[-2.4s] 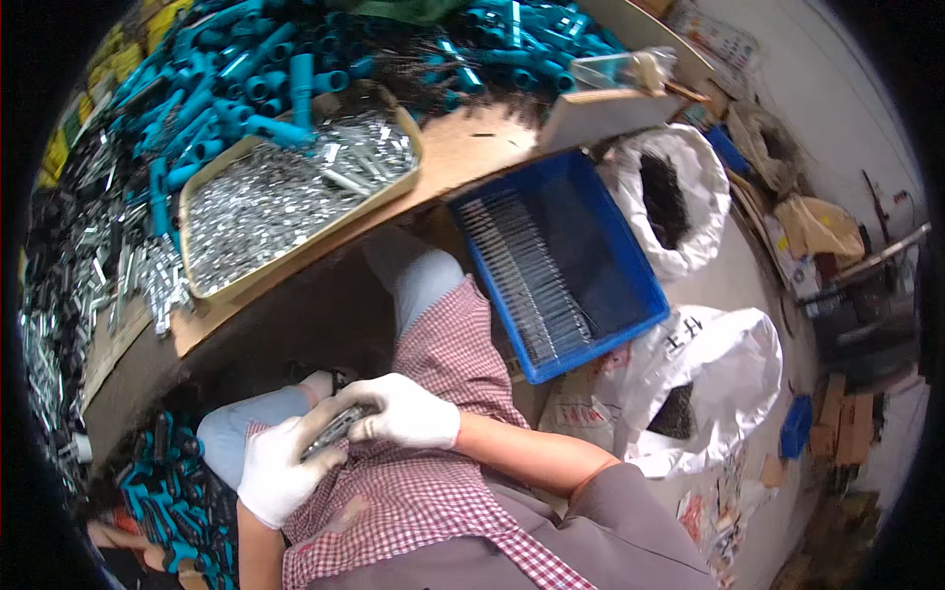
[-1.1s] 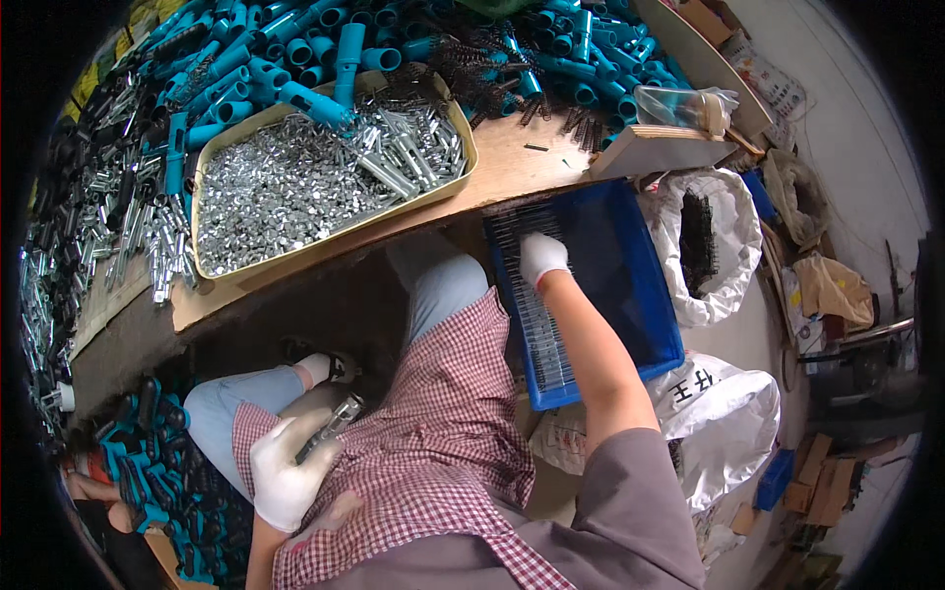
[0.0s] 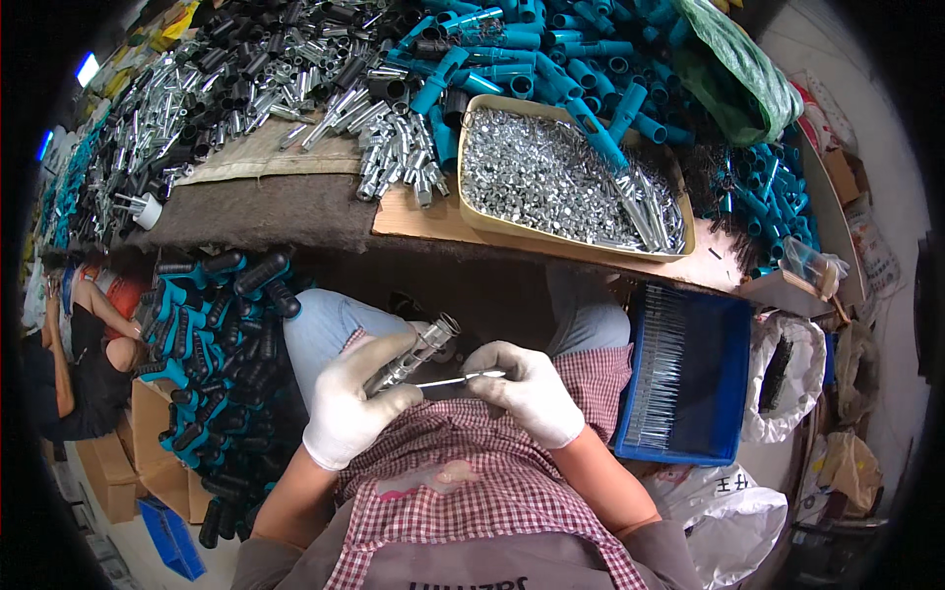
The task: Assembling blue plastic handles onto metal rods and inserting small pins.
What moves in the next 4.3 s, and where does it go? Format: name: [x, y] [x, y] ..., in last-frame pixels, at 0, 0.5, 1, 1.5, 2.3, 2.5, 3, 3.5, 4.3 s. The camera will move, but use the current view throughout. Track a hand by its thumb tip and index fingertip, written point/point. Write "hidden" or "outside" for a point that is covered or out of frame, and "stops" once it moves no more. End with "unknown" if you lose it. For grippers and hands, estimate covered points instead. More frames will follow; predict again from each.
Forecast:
slotted steel barrel tube: [413, 355] [432, 388] [439, 401] [461, 387] [460, 376] [449, 370] [437, 389] [435, 404] hidden
thin steel rod: [461, 379] [525, 366] [496, 385] hidden hidden hidden hidden hidden hidden
teal slotted plastic sleeve: [596, 136] [596, 136] [596, 136] [596, 136] [577, 114] [633, 124] [524, 358] [516, 396] [505, 391]
left hand: [429, 395]/[404, 340] [426, 409]/[423, 371] [443, 422]/[443, 386] [462, 407]/[464, 374] [458, 400]/[453, 365] [448, 392]/[441, 358] [459, 406]/[454, 366] [458, 431]/[456, 384] [497, 428]/[499, 375]
right hand: [472, 385]/[469, 376] [537, 374]/[532, 357] [513, 375]/[491, 352] [511, 368]/[473, 350] [574, 124]/[583, 120] [625, 105]/[652, 78] [549, 354]/[543, 335] [537, 416]/[534, 378] [527, 335]/[518, 313]

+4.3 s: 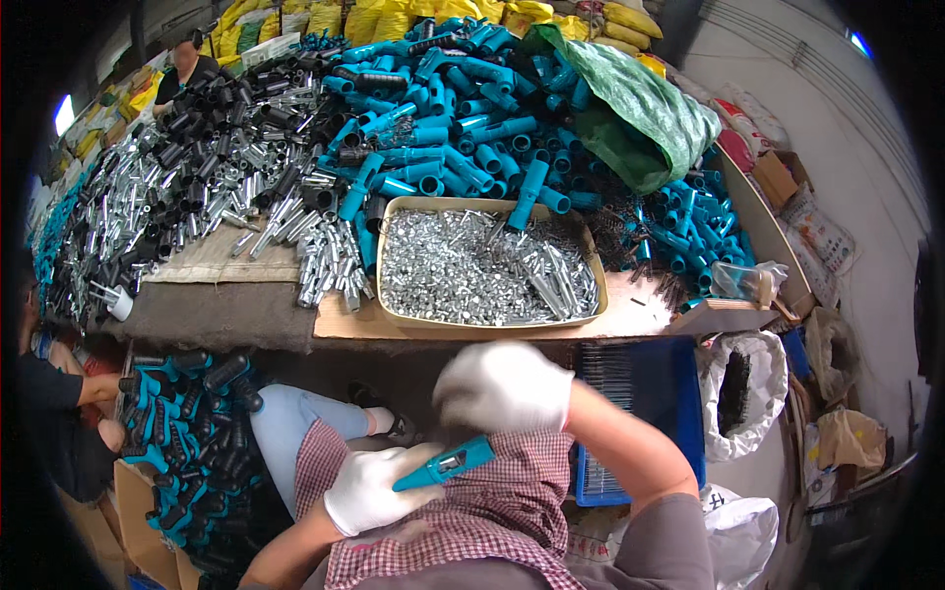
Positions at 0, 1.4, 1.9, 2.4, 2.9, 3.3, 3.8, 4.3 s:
teal slotted plastic sleeve: [444, 465] [394, 478] [390, 483] [397, 487] [416, 449] [408, 455] [401, 463] [418, 440]
left hand: [442, 497]/[437, 451] [391, 503]/[387, 475] [397, 502]/[387, 477] [404, 508]/[401, 476] [406, 477]/[403, 431] [399, 479]/[399, 422] [397, 481]/[394, 425] [408, 470]/[399, 424]
right hand: [452, 415]/[444, 397] [421, 466]/[428, 453] [412, 485]/[413, 474] [412, 493]/[414, 467] [481, 293]/[488, 287] [419, 426]/[418, 415] [425, 472]/[410, 437] [481, 306]/[490, 295]

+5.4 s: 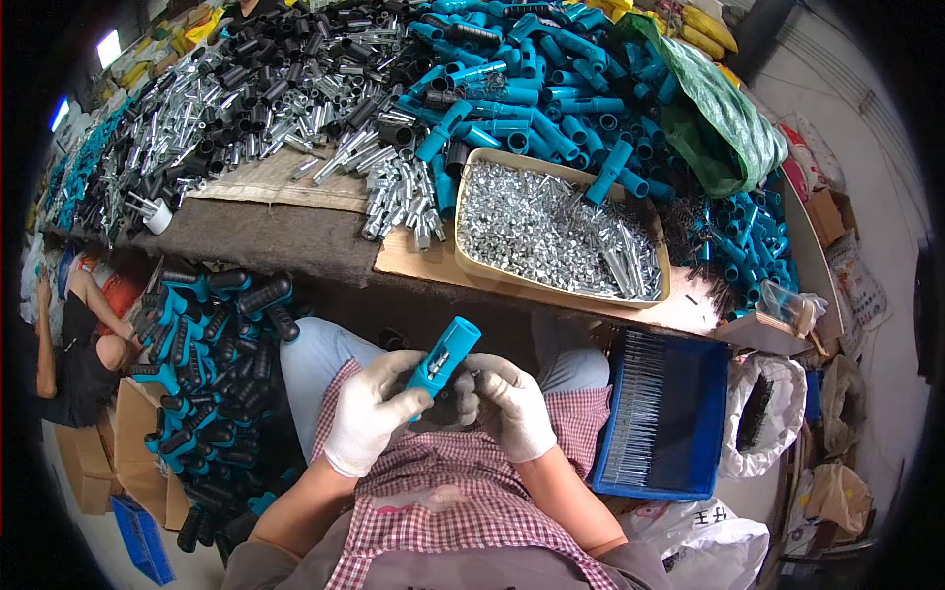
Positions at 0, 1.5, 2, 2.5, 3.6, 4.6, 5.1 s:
slotted steel barrel tube: hidden [327, 398] [343, 414] [399, 448] hidden hidden hidden
teal slotted plastic sleeve: [442, 358] [315, 318] [339, 331] [450, 376] [489, 414] [449, 350] [374, 263]
black plastic grip sleeve: hidden [349, 146] [394, 133] [496, 298] [511, 416] [455, 346] [382, 248]
dark coil spring: hidden hidden hidden hidden [696, 270] [483, 321] [375, 253]
left hand: [426, 396]/[427, 362] [291, 340]/[335, 325] [320, 346]/[358, 339] [426, 398]/[445, 383] [499, 442]/[486, 393] [463, 390]/[441, 335] [340, 246]/[393, 257]
right hand: [489, 374]/[466, 364] [322, 293]/[324, 270] [409, 148]/[418, 126] [522, 314]/[506, 270] [699, 271]/[705, 269] [525, 262]/[509, 242] [588, 13]/[604, 9]

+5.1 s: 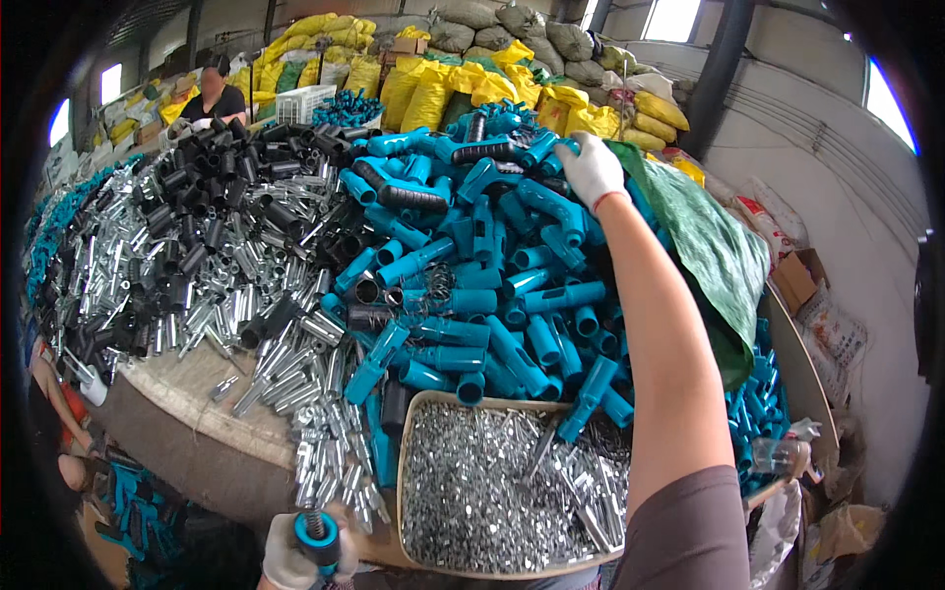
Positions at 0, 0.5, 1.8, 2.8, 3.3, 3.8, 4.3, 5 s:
teal slotted plastic sleeve: [316, 534] [288, 496] [307, 512] outside outside outside outside outside
black plastic grip sleeve: [319, 547] hidden hidden outside outside outside outside outside
dark coil spring: [314, 522] [278, 482] [301, 499] outside outside outside hidden hidden
teal and black pistol handle: hidden hidden [531, 504] [502, 467] stops
teal and black pistol handle: [484, 152] [484, 152] [562, 310] [648, 440] stops
left hand: [275, 519]/[336, 522] [290, 503]/[325, 504] [286, 479]/[327, 470] outside outside outside outside outside
right hand: [557, 148]/[575, 138] [538, 148]/[561, 155] [510, 251]/[509, 230] outside/[566, 576] outside outside outside outside

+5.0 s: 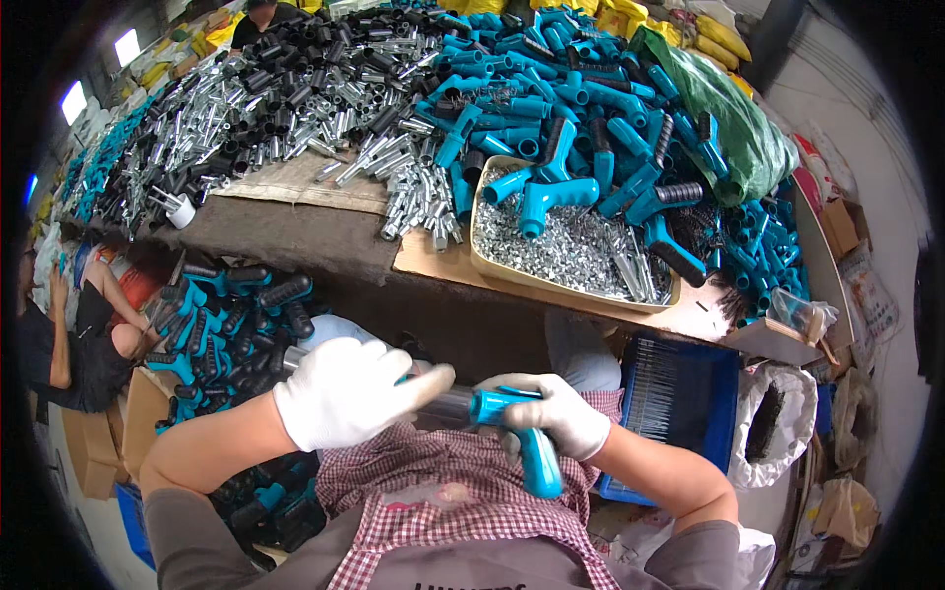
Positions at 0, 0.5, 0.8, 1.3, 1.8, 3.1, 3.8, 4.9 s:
slotted steel barrel tube: [295, 358] hidden hidden hidden hidden [433, 339] [429, 369] [443, 386]
teal slotted plastic sleeve: [406, 386] [429, 441] [424, 453] [404, 413] [394, 400] [457, 376] [462, 393] [485, 402]
black plastic grip sleeve: [447, 404] [447, 440] [441, 451] [420, 407] [404, 394] hidden hidden hidden
teal and black pistol handle: [524, 422] [534, 428] [522, 435] [481, 394] [461, 356] [498, 454] [554, 417] [590, 414]
short steel nozzle: hidden hidden hidden hidden hidden hidden [389, 337] [397, 365]
left hand: [410, 417]/[438, 369] [419, 439]/[419, 413] [419, 444]/[420, 417] [416, 427]/[409, 404] [423, 426]/[416, 401] [392, 245]/[389, 227] [400, 346]/[394, 332] [420, 370]/[407, 366]
right hand: [503, 425]/[479, 395] [579, 364]/[543, 335] [541, 380]/[518, 352] [528, 392]/[498, 365] [513, 392]/[505, 377] [441, 391]/[440, 355] [454, 410]/[453, 358] [466, 415]/[466, 375]

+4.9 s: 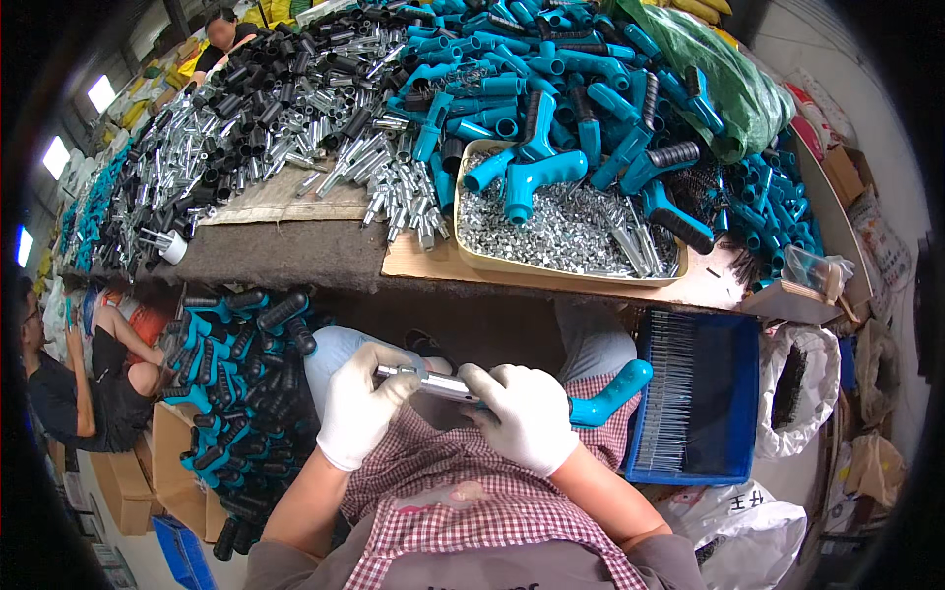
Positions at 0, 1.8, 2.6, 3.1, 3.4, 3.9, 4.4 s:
slotted steel barrel tube: [447, 386] [460, 429] [457, 424] [455, 421] [465, 471] [458, 439] [543, 349]
teal slotted plastic sleeve: [492, 398] [503, 425] hidden hidden [505, 459] [493, 422] [482, 387]
teal and black pistol handle: [602, 401] hidden hidden [586, 407] [587, 409] [590, 412] [402, 418]
short steel nozzle: [396, 372] [407, 423] [409, 417] [411, 413] [423, 466] [412, 437] [588, 317]
left hand: [419, 375]/[407, 371] [424, 429]/[437, 410] [419, 491]/[443, 491] [421, 443]/[431, 423] [425, 489]/[445, 470] [429, 462]/[436, 432] [440, 468]/[442, 383]
right hand: [475, 413]/[469, 374] [484, 444]/[468, 423] [501, 486]/[475, 476] [466, 454]/[468, 420] [482, 485]/[473, 469] [470, 471]/[465, 430] [552, 345]/[521, 334]

